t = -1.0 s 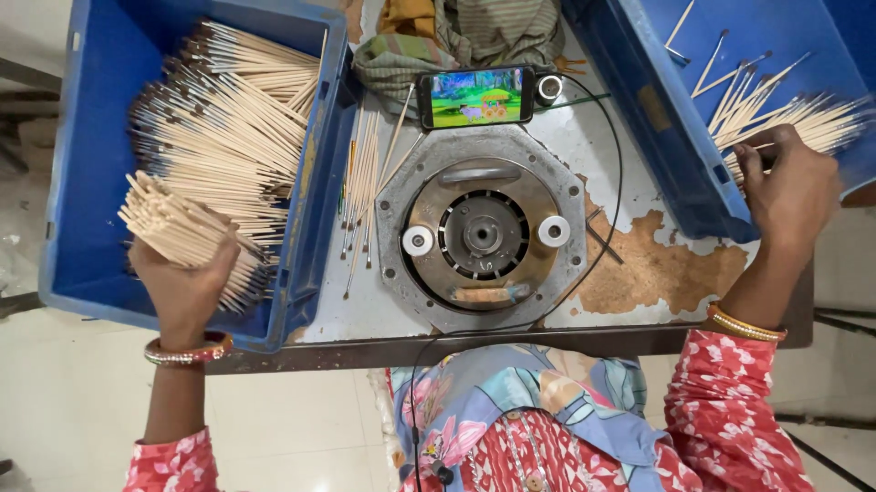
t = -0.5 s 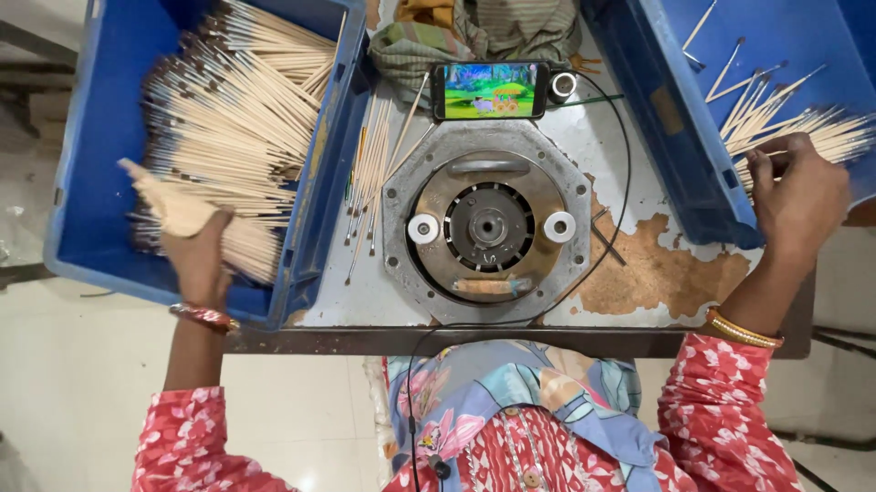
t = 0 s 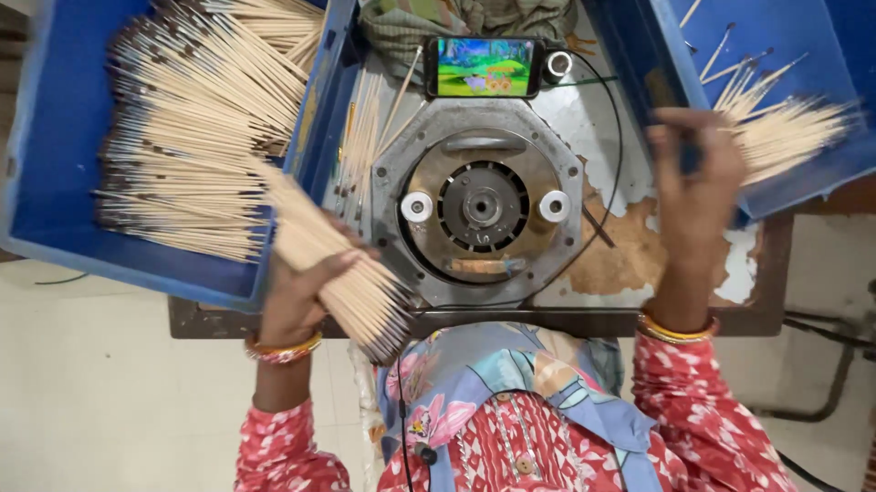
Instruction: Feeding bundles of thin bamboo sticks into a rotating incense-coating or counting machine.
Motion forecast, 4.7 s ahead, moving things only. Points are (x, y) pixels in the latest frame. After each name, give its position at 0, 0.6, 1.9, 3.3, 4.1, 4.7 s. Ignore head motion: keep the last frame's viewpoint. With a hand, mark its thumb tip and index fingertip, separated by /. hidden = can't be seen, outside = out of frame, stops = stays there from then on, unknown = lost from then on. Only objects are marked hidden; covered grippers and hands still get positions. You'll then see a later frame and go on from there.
large bundle of dark-tipped wooden sticks: (328, 260) (423, 314) (403, 307) (403, 313) (399, 311) (421, 298)
small bunch of a few wooden sticks: hidden hidden (510, 201) (465, 210) (469, 199) (449, 282)
left hand: (348, 255)/(338, 226) (440, 294)/(427, 252) (415, 286)/(408, 268) (403, 272)/(405, 261) (398, 266)/(404, 260) (447, 298)/(442, 265)
right hand: (646, 143)/(654, 132) (407, 273)/(385, 249) (491, 204)/(486, 206) (496, 213)/(490, 193) (506, 212)/(501, 192) (482, 283)/(472, 266)

